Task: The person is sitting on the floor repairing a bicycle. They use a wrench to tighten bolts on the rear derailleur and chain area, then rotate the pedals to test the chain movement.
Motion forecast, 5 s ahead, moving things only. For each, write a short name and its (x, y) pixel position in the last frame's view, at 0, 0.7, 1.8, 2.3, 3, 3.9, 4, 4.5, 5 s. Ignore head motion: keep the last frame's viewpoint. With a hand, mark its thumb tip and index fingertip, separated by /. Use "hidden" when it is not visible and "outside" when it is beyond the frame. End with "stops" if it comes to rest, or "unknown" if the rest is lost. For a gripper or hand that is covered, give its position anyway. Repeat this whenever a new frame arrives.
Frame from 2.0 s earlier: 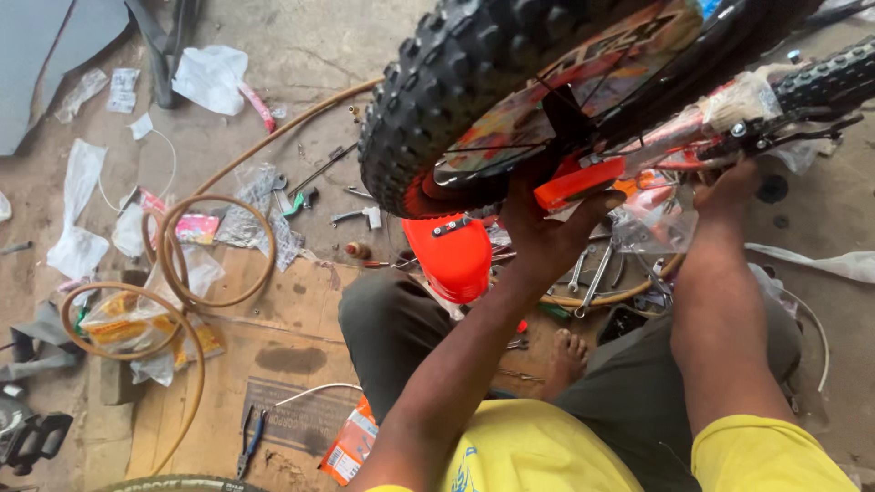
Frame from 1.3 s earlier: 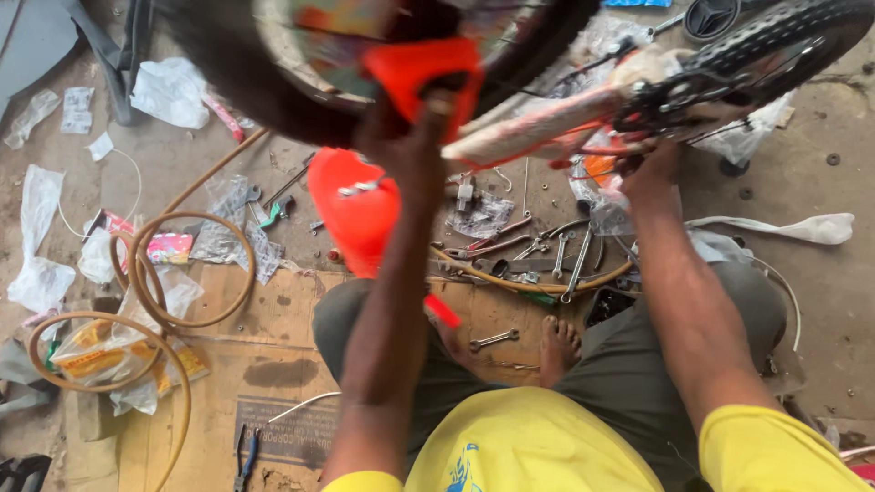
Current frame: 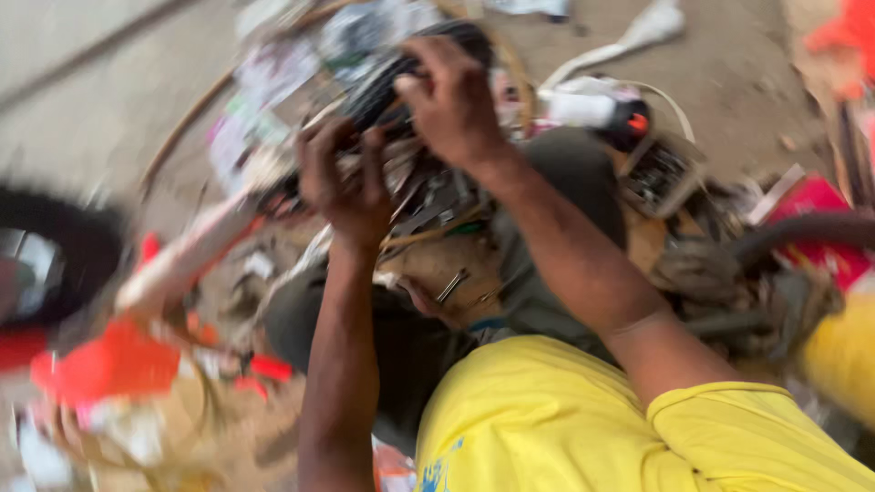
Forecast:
orange children's bicycle: (273, 191) (293, 139) (290, 107) (274, 114) (312, 236) (333, 188) (329, 195) (327, 149) (318, 163)
left hand: (369, 134)/(353, 126) (521, 71)/(528, 33) (498, 71)/(501, 20) (482, 76)/(473, 14) (469, 170)/(450, 129) (320, 431)/(313, 429) (350, 422)/(345, 420) (430, 389)/(428, 387) (374, 451)/(373, 457)
right hand: (404, 89)/(408, 57) (450, 54)/(487, 2) (642, 23)/(653, 40) (496, 90)/(499, 28) (455, 106)/(461, 53) (414, 207)/(381, 164) (409, 213)/(375, 172) (404, 193)/(379, 158) (380, 183)/(354, 159)

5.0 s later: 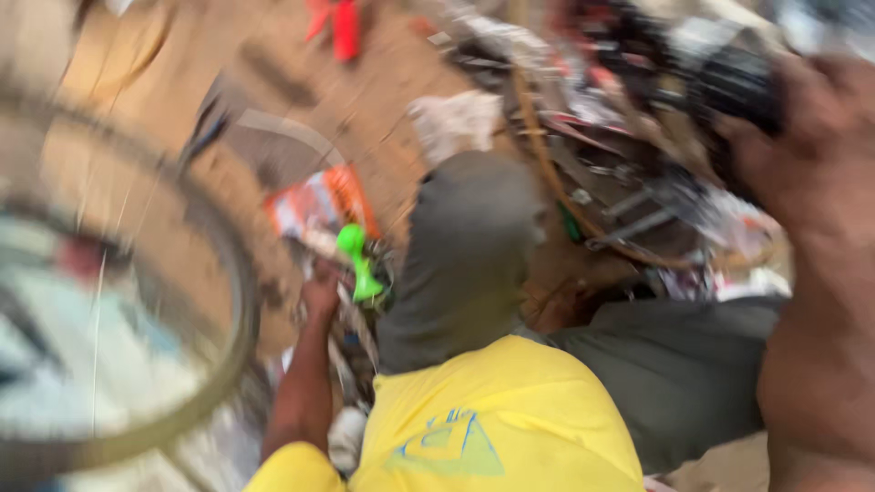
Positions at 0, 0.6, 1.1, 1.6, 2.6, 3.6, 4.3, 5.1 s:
orange children's bicycle: (663, 34) (614, 33) (621, 17) (612, 5) outside outside outside outside
left hand: (338, 269)/(331, 271) (371, 285)/(371, 293) (314, 207)/(330, 230) (504, 68)/(506, 62) (533, 67)/(531, 63) (524, 92)/(515, 71) (377, 119)/(372, 108) (493, 11)/outside
right hand: (733, 135)/(777, 86) (664, 213)/(680, 216) (694, 163)/(680, 175) (694, 167)/(680, 183) (800, 120)/(764, 137) (765, 184)/(742, 194) (779, 177)/(753, 195) (801, 211)/(730, 217)

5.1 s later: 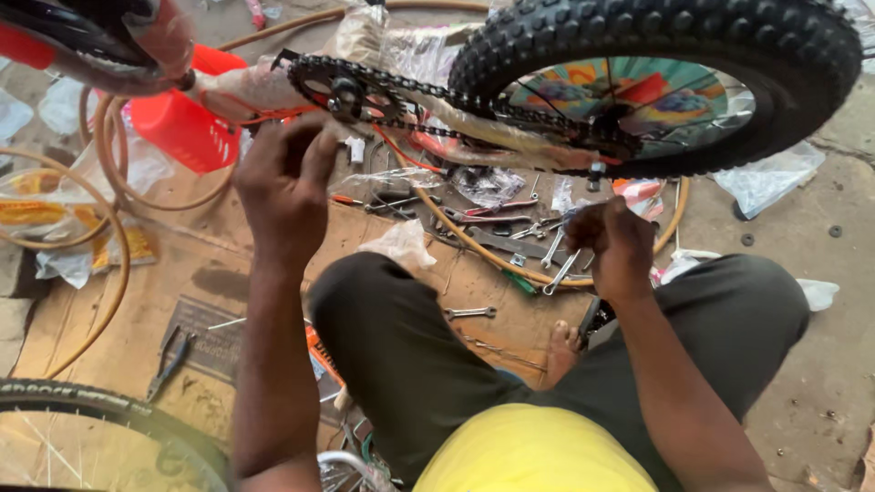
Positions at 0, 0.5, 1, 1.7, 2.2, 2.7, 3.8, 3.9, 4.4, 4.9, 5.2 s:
orange children's bicycle: (362, 66) (341, 90) (344, 86) (344, 86) (348, 113) (336, 130) (350, 83) (352, 76) (354, 73) (345, 75) (353, 78)
left hand: (330, 139)/(321, 131) (328, 110)/(327, 136) (346, 103)/(335, 113) (350, 107)/(331, 91) (232, 98)/(236, 96) (231, 115)/(200, 109) (444, 155)/(441, 154) (437, 147)/(438, 148) (282, 109)/(261, 82) (342, 109)/(296, 68) (339, 84)/(319, 68)
right hand: (623, 198)/(586, 219) (584, 203)/(567, 215) (597, 193)/(578, 208) (701, 156)/(749, 121) (720, 132)/(756, 114) (679, 132)/(700, 124) (696, 146)/(702, 125) (697, 144)/(703, 123) (706, 145)/(710, 126) (696, 144)/(702, 125) (691, 145)/(694, 130)

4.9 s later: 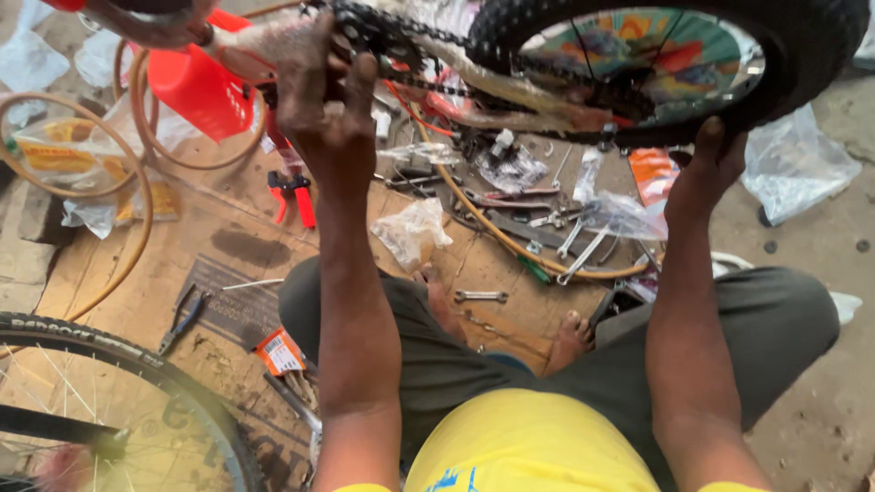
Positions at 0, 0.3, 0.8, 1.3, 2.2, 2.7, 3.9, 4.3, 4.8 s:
orange children's bicycle: (369, 27) (377, 31) (360, 29) (378, 80) (374, 60) (402, 39) (529, 91) (501, 45) (541, 52)
short silver wrench: (571, 236) (571, 236) (571, 236) (569, 238) (566, 239) hidden hidden hidden (537, 190)
left hand: (368, 57)/(326, 10) (367, 30)/(348, 11) (412, 128)/(413, 124) (428, 80)/(410, 97) (421, 102)/(410, 95) (440, 98)/(405, 89) (476, 73)/(431, 37) (467, 59)/(427, 14) (501, 125)/(502, 98)
right hand: (718, 117)/(726, 99) (713, 118)/(718, 104) (688, 128)/(693, 119) (541, 242)/(542, 235) (564, 231)/(578, 229) (492, 158)/(504, 153) (536, 131)/(549, 110) (542, 153)/(555, 137) (547, 193)/(543, 192)

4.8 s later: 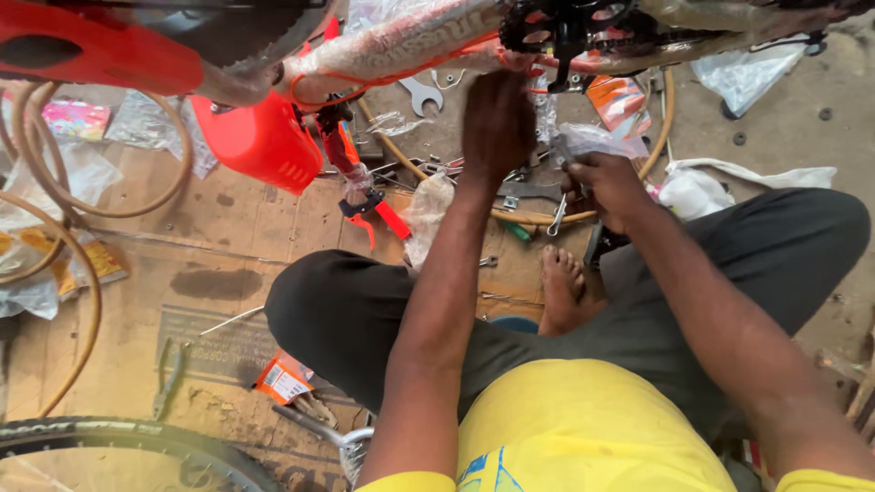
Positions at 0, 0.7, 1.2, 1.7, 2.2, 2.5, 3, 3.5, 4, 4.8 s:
orange children's bicycle: (561, 14) (581, 21) (562, 38) (575, 22) (525, 22) (523, 21) (540, 13) (545, 11) (510, 56) (500, 81)
short silver wrench: (563, 161) (629, 102) (633, 99) (672, 85) (650, 124) (676, 112) (711, 116) (788, 95) (836, 83) hidden
left hand: (524, 101)/(523, 72) (587, 97)/(573, 101) (561, 129)/(567, 109) (599, 94)/(589, 69) (533, 56)/(548, 53) (537, 68)/(536, 63) (595, 65)/(592, 60) (601, 87)/(586, 72) (592, 103)/(590, 89) (593, 124)/(586, 115)
right hand: (575, 162)/(568, 162) (602, 126)/(590, 130) (572, 108)/(563, 103) (635, 117)/(627, 131) (607, 156)/(594, 164) (610, 162)/(607, 155) (626, 138)/(619, 130) (632, 130)/(622, 123) (782, 83)/(775, 79) (797, 39)/(784, 41)

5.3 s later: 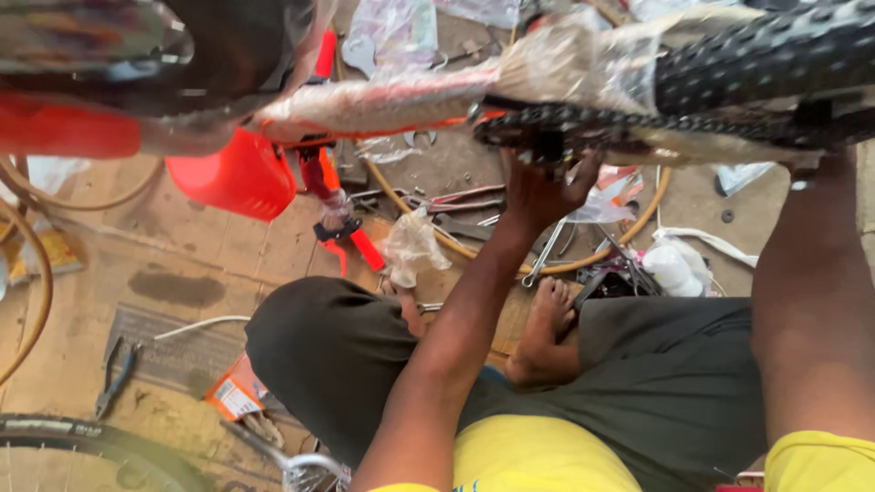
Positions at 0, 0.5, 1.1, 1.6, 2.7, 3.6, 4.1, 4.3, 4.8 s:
orange children's bicycle: (550, 85) (561, 54) (566, 62) (543, 102) (510, 85) (498, 96) (533, 64) (519, 67) (498, 85)
left hand: (587, 161)/(590, 142) (566, 143)/(554, 145) (474, 149)/(485, 143) (484, 109)/(490, 121) (584, 154)/(578, 140) (578, 153)/(569, 145) (540, 161)/(545, 135) (541, 166)/(548, 139) (545, 172)/(542, 151)
right hand: (815, 81)/(798, 83) (603, 215)/(605, 190) (598, 159)/(609, 136) (587, 164)/(594, 149) (582, 186)/(590, 159) (586, 183)/(584, 146) (602, 155)/(596, 135) (597, 156)/(594, 135) (580, 183)/(581, 150)

